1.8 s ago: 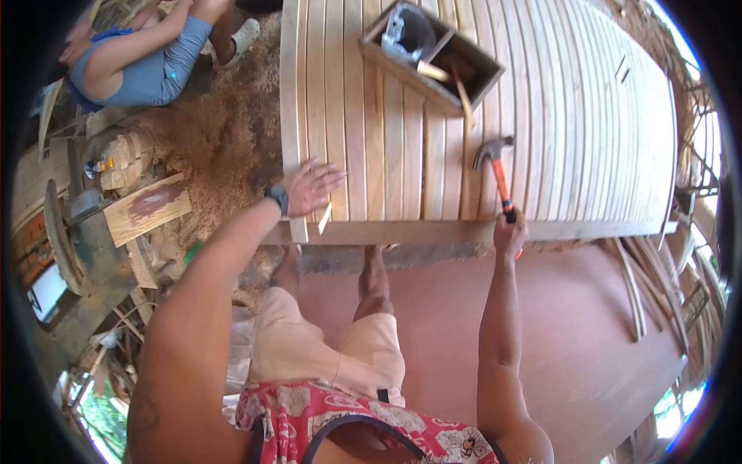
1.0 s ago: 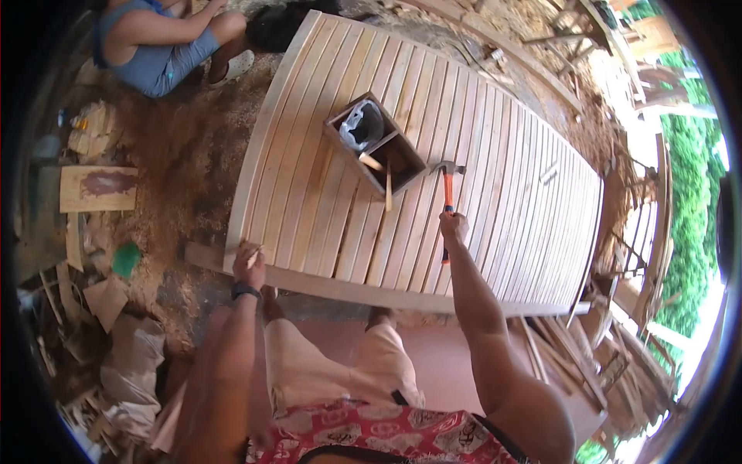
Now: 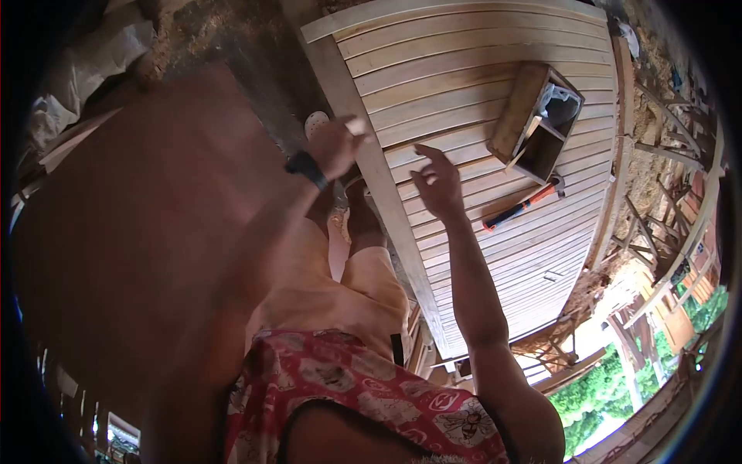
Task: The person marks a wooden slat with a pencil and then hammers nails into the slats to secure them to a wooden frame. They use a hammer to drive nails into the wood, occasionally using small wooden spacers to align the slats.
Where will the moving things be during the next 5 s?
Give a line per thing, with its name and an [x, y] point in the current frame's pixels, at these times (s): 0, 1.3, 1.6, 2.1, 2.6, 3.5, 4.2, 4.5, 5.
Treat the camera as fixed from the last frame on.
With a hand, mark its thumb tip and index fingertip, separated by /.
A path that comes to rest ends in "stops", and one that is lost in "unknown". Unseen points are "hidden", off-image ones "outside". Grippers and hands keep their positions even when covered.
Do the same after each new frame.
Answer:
small wooden spacer strip: [357, 126] [363, 73] [359, 60] stops
left hand: [363, 133]/[356, 127] [355, 96]/[350, 81] [354, 96]/[349, 83] [347, 85]/[346, 72] [344, 81]/[344, 69] [450, 169]/[459, 149] [411, 134]/[415, 131] [344, 79]/[342, 74] [348, 78]/[343, 72]
right hand: [419, 172]/[421, 150] [374, 73]/[369, 67] [398, 82]/[397, 60] [569, 116]/[566, 111] [543, 86]/[549, 87] [524, 157]/[522, 156] [485, 202]/[488, 193] [512, 189]/[513, 199] [533, 197]/[535, 200]

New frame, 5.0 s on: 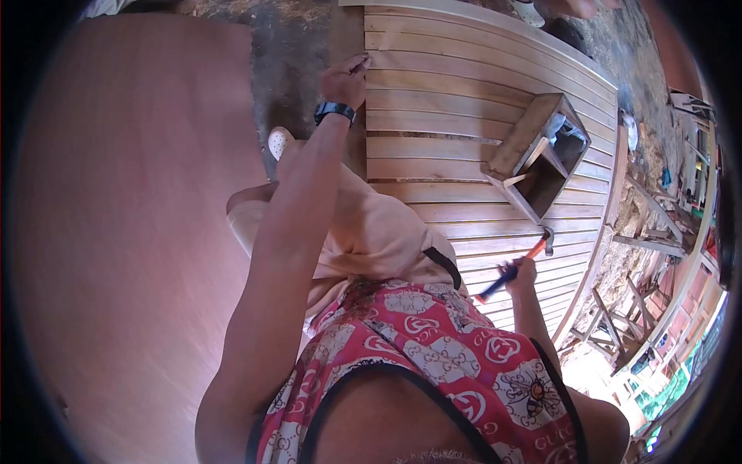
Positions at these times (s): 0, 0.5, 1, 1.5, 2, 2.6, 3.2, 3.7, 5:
claw hammer with orange and blue handle: [525, 260] [581, 190] [415, 98] [418, 92] [411, 99] [427, 94] [413, 90] [416, 91] [458, 133]
small wooden spacer strip: [392, 36] [392, 36] hidden hidden hidden hidden hidden hidden [415, 48]
left hand: [367, 62]/[365, 55] [369, 61]/[366, 54] [363, 63]/[369, 55] [364, 63]/[370, 56] [363, 64]/[368, 56] [350, 68]/[318, 62] [358, 66]/[336, 70] [362, 66]/[342, 77] [385, 50]/[387, 41]
right hand: [517, 255]/[518, 260] [545, 217]/[550, 209] [408, 131]/[429, 141] [407, 121]/[427, 133] [406, 122]/[426, 131] [420, 127]/[440, 133] [412, 119]/[432, 124] [417, 120]/[436, 128] [445, 165]/[456, 179]

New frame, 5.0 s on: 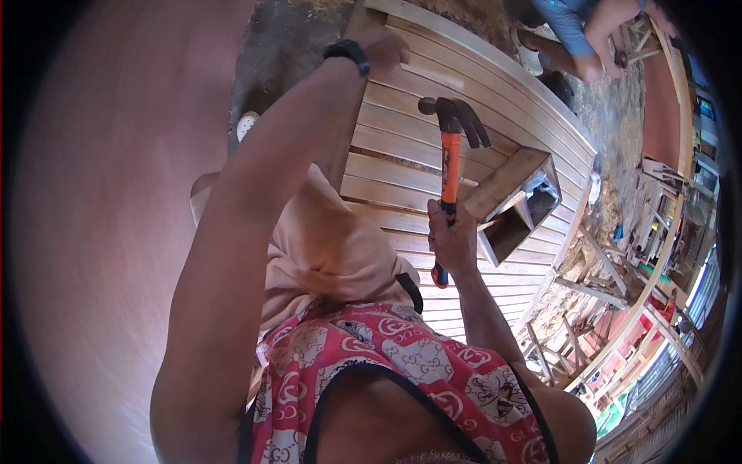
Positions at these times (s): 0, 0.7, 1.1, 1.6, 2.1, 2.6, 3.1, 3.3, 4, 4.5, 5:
claw hammer with orange and blue handle: [450, 174] [440, 177] [431, 168] [413, 129] [421, 123] [415, 127] [447, 134] [406, 127] [416, 126] [411, 128] [422, 139]
small wooden spacer strip: [427, 74] hidden hidden hidden hidden [396, 47] hidden hidden hidden hidden hidden
left hand: [397, 67]/[401, 58] [383, 61]/[383, 55] [378, 60]/[378, 54] [371, 59]/[375, 55] [372, 59]/[377, 58] [371, 58]/[374, 53] [371, 62]/[376, 57] [370, 57]/[374, 53] [369, 61]/[372, 56] stops
right hand: [430, 203]/[435, 216] [422, 206]/[426, 220] [416, 198]/[422, 214] [403, 155]/[415, 170] [411, 153]/[416, 168] [403, 151]/[416, 163] [400, 152]/[412, 166] [395, 150]/[410, 165] [404, 148]/[418, 164] [401, 148]/[412, 165] [409, 164]/[424, 180]

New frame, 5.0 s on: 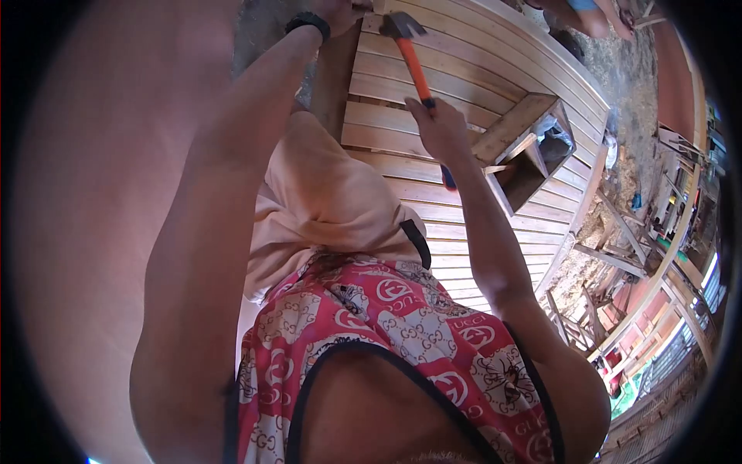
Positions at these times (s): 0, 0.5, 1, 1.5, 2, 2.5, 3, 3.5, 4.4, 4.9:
claw hammer with orange and blue handle: [417, 79] [442, 191] [443, 207] [444, 208] [394, 266] [301, 326] [281, 316] [277, 327] [264, 237] [267, 219]
small wooden spacer strip: hidden hidden [295, 28] [179, 31] [149, 107] [137, 76] [213, 48] [189, 51] outside outside
left hand: [365, 14]/[366, 14] outside [301, 42]/[299, 44] [181, 51]/[186, 50] [149, 125]/[142, 132] [132, 93]/[138, 89] [190, 60]/[192, 61] [176, 59]/[170, 61] outside outside
right hand: [406, 104]/[424, 122] [428, 218]/[438, 227] [428, 232]/[436, 239] [427, 224]/[431, 231] [373, 265]/[373, 283] [286, 329]/[288, 339] [277, 305]/[266, 313] [275, 316]/[265, 322] [262, 226]/[247, 231] [273, 201]/[249, 202]

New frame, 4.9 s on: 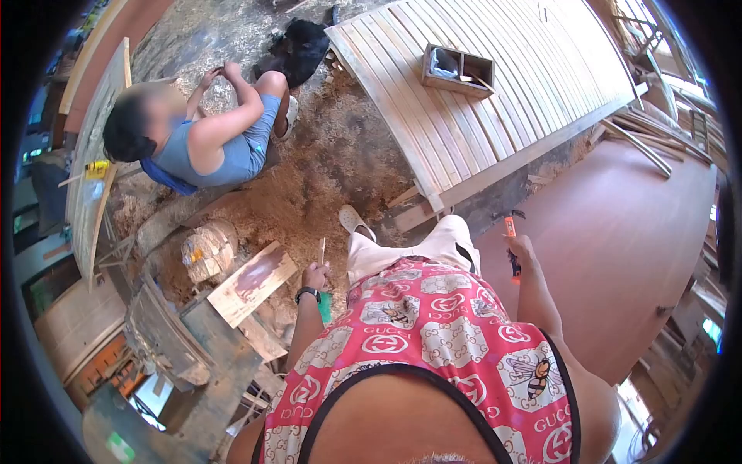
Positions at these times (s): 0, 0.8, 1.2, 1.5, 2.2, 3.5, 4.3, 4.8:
claw hammer with orange and blue handle: [511, 235] [449, 232] [441, 148] [411, 100] [406, 50] [346, 29] outside [354, 44]
wooden two-compartment toolbox: [458, 72] [458, 72] [458, 72] [458, 72] [458, 72] [458, 72] [458, 72] [435, 121]
small wooden spacer strip: [322, 253] [273, 213] [263, 161] [259, 105] [249, 27] outside [469, 41] hidden
left hand: [328, 264]/[325, 272] [276, 226]/[274, 233] [266, 172]/[263, 180] [261, 112]/[260, 121] [252, 31]/[251, 38] outside [467, 32]/[470, 36] [430, 87]/[432, 98]
right hand: [502, 236]/[507, 247] [445, 241]/[451, 249] [439, 153]/[444, 160] [412, 98]/[414, 105] [403, 46]/[406, 52] [346, 13]/[336, 14] outside [357, 25]/[349, 30]

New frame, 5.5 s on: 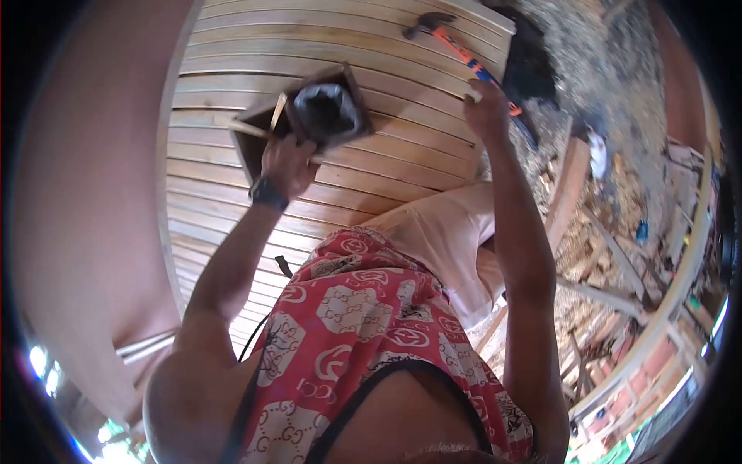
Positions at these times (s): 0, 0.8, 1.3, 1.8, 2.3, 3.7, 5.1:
wooden two-compartment toolbox: [301, 125] [318, 183] stops
small wooden spacer strip: hidden [250, 84] [247, 82] [265, 49] [270, 42] [299, 41] [290, 37]
long wooden slat: hidden [318, 107] [319, 95] [340, 92] [340, 92] [340, 92] hidden
long wooden slat: hidden [311, 62] [311, 62] [349, 60] [343, 65] [358, 79] [358, 79]
long wooden slat: hidden [345, 44] [345, 44] [345, 44] [345, 44] [356, 50] [382, 59]
left hand: [316, 161]/[313, 149] [246, 89]/[247, 71] [243, 87]/[242, 75] [266, 55]/[267, 33] [260, 48]/[263, 38] [284, 46]/[288, 30] [290, 44]/[282, 23]
right hand: [468, 97]/[467, 83] [406, 118]/[408, 96] [402, 123]/[412, 104] [411, 87]/[428, 68] [408, 75]/[433, 66] [420, 72]/[450, 54] [460, 109]/[490, 96]

